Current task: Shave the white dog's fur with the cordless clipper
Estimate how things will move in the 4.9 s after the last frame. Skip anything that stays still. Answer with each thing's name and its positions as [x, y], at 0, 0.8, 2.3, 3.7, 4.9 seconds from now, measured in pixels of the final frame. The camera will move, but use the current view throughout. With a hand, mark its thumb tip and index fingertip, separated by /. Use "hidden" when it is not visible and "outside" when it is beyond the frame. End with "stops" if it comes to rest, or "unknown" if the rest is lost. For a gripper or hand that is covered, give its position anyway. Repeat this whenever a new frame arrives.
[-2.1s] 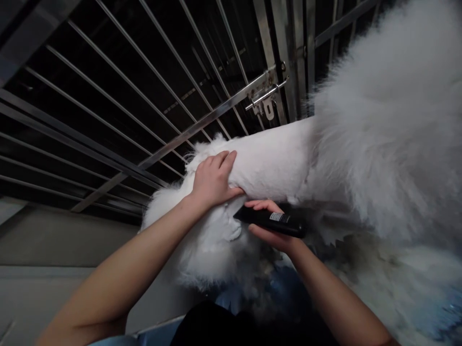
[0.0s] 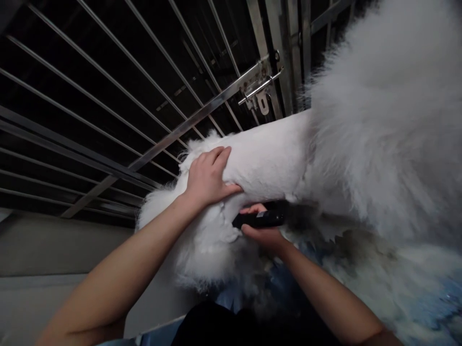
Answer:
black cordless hair clipper: [258, 220] [254, 233] [253, 236] [264, 230] [272, 225]
left hand: [242, 187]/[231, 149] [243, 185]/[231, 149] [242, 184]/[231, 149] [241, 185]/[228, 151] [229, 227]/[235, 224]
right hand: [246, 227]/[252, 217] [236, 233]/[244, 219] [236, 239]/[239, 224] [248, 236]/[249, 224] [253, 226]/[256, 217]

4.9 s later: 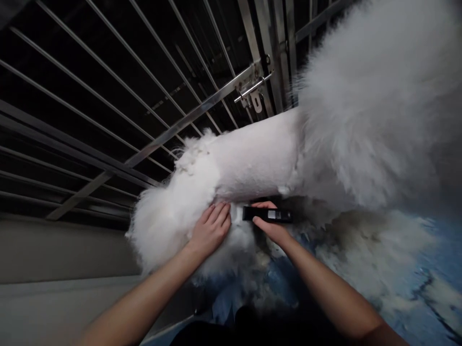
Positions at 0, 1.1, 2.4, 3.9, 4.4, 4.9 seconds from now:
black cordless hair clipper: [266, 214] [263, 211] [256, 222] [257, 222] [257, 231] [265, 231]
left hand: [226, 219]/[232, 216] [225, 222]/[227, 223] [227, 220]/[226, 224] [223, 234]/[227, 236] [224, 232]/[227, 234] [226, 229]/[225, 233]
right hand: [249, 217]/[252, 208] [249, 215]/[251, 206] [243, 222]/[251, 216] [247, 224]/[250, 216] [244, 231]/[250, 225] [248, 232]/[255, 227]

